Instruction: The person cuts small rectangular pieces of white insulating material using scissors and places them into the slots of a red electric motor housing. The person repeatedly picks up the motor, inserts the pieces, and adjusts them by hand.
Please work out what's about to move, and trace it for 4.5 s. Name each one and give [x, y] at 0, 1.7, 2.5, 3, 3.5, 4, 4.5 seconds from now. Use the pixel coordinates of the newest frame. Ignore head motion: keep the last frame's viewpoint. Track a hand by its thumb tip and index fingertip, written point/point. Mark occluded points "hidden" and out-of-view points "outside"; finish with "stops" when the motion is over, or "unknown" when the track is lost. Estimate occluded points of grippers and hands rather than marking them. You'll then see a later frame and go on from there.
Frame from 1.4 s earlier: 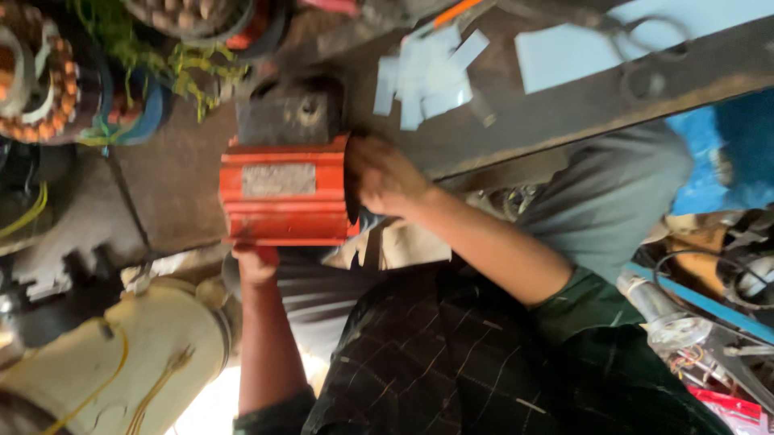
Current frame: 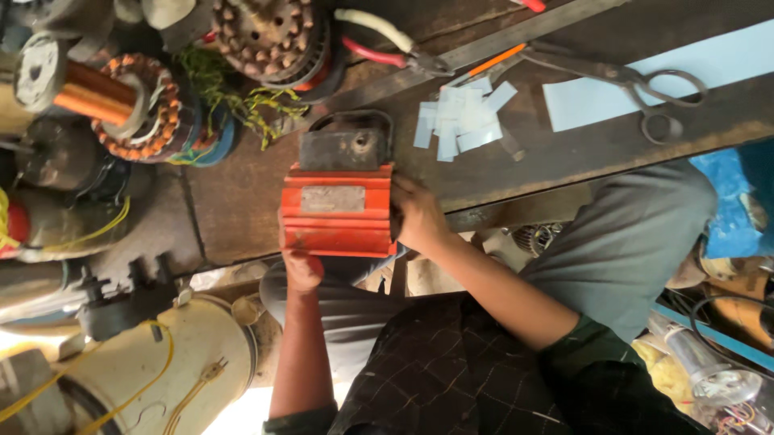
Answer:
red motor housing: [339, 210] [360, 177] stops
small white insulation piece: hidden hidden hidden hidden hidden [455, 268] [485, 239]
left hand: [292, 258]/[289, 206] [339, 253]/[320, 244] [422, 340]/[420, 326] [379, 373]/[369, 359] [427, 321]/[418, 311] [437, 278]/[424, 240] [413, 255]/[345, 232]

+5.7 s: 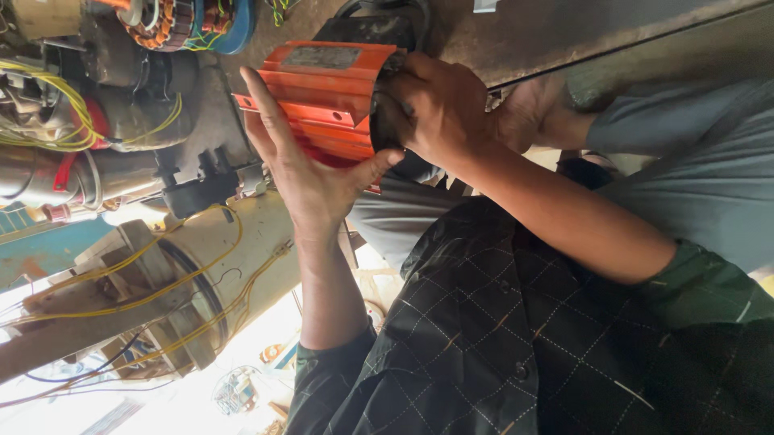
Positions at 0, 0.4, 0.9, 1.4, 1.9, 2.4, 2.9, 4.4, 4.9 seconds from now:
red motor housing: [324, 101] [333, 104] [341, 103] [353, 113] [361, 108] [371, 102] [372, 100] [351, 39] [351, 39]
small white insulation piece: hidden hidden hidden hidden hidden hidden hidden [495, 175] [484, 164]
left hand: [407, 156]/[240, 84] [310, 122]/[238, 66] [325, 119]/[234, 37] [321, 117]/[325, 85] [320, 102]/[326, 74] [322, 96]/[328, 73] [322, 94]/[322, 67] [469, 203]/[450, 151] [463, 171]/[456, 162]
right hand: [385, 105]/[384, 86] [377, 108]/[375, 91] [393, 119]/[383, 95] [400, 119]/[384, 95] [392, 111]/[381, 81] [385, 100]/[378, 77] [387, 97]/[380, 76] [499, 185]/[493, 165] [511, 167]/[506, 154]

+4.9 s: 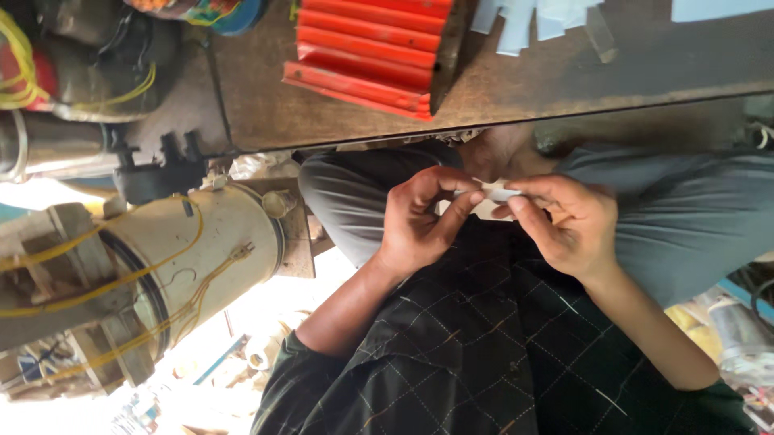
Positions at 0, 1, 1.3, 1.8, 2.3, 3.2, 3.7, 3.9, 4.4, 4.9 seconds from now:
red motor housing: [370, 51] [370, 51] [370, 51] [370, 51] [359, 75] [345, 108] [365, 107] [370, 106] [488, 47] outside
small white insulation piece: [496, 193] [491, 163] [490, 156] [485, 211] [442, 107] hidden hidden hidden hidden hidden
left hand: [478, 197]/[472, 188] [479, 167]/[474, 128] [480, 165]/[480, 155] [470, 223]/[471, 205] unknown
right hand: [518, 199]/[514, 187] [481, 157]/[483, 159] [476, 160]/[478, 161] [495, 221]/[497, 213] [428, 112]/[437, 98] [401, 134]/[400, 114] [414, 130]/[413, 109] [419, 125]/[421, 98] [522, 52]/[530, 3] [637, 67]/[649, 35]

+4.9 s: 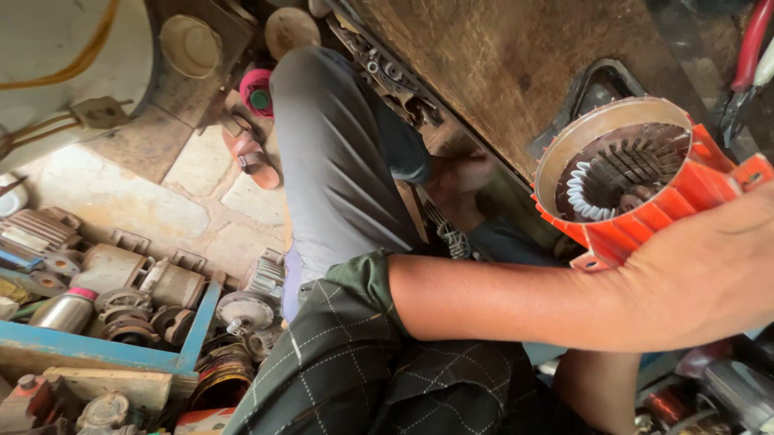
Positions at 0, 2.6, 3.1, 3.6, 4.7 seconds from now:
red motor housing: [643, 184] hidden [530, 22] [530, 22] outside

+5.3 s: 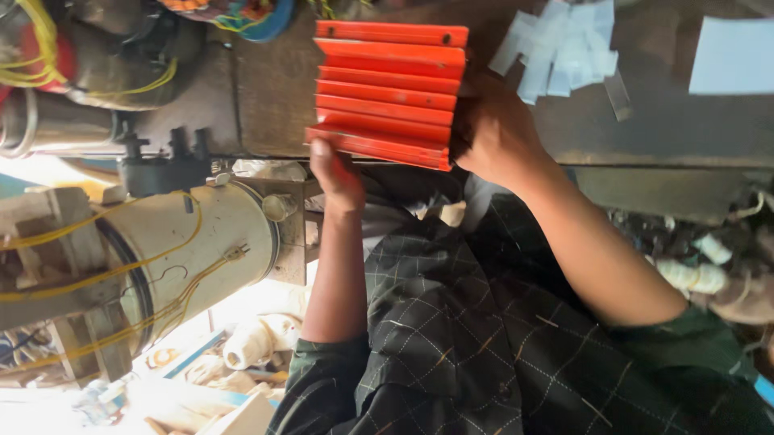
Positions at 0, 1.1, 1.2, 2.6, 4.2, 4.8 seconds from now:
red motor housing: [389, 94] [381, 122] [375, 124] [372, 141] [382, 99] [388, 97]
left hand: [317, 142]/[335, 103] [326, 178]/[340, 121] [323, 183]/[328, 118] [324, 195]/[337, 138] [272, 155]/[298, 107] [439, 276]/[432, 261]
right hand: [432, 127]/[428, 101] [430, 130]/[425, 103] [436, 133]/[429, 104] [424, 140]/[423, 112] unknown

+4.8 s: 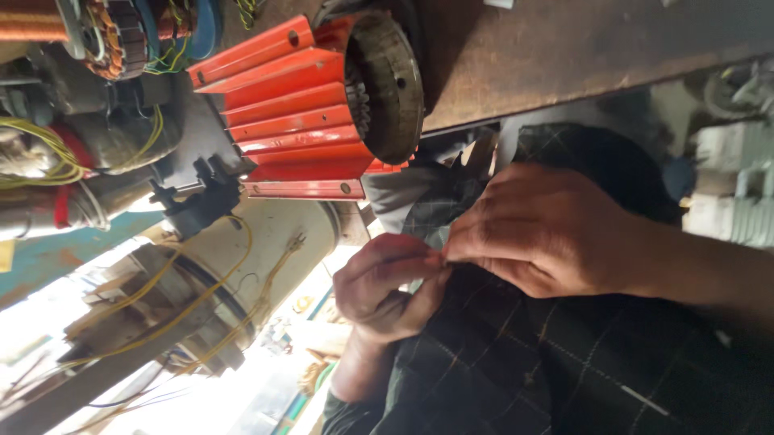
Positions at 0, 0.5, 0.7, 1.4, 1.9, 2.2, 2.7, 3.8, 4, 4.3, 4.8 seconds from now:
red motor housing: [310, 109] [310, 109] [310, 109] [310, 109] [310, 109] [310, 109] [305, 95] outside outside [349, 31] [325, 62]
small white insulation piece: [443, 256] [429, 228] [437, 216] [432, 233] [441, 224] [457, 202] hidden hidden hidden hidden hidden
left hand: [439, 273]/[423, 265] [432, 237]/[419, 233] [429, 235]/[420, 213] [434, 241]/[426, 235] [440, 232]/[434, 230] [396, 249]/[398, 225] [277, 188]/[280, 110] [334, 54]/[296, 6] [353, 63]/[296, 31] [355, 87]/[323, 57] [332, 117]/[311, 72]
right hand: [467, 266]/[452, 254] [456, 246]/[435, 231] [460, 241]/[437, 226] [454, 256]/[431, 239] [459, 251]/[438, 229] [469, 216]/[459, 197] [382, 83]/[372, 64] outside outside [423, 62]/[411, 12] [394, 64]/[389, 30]

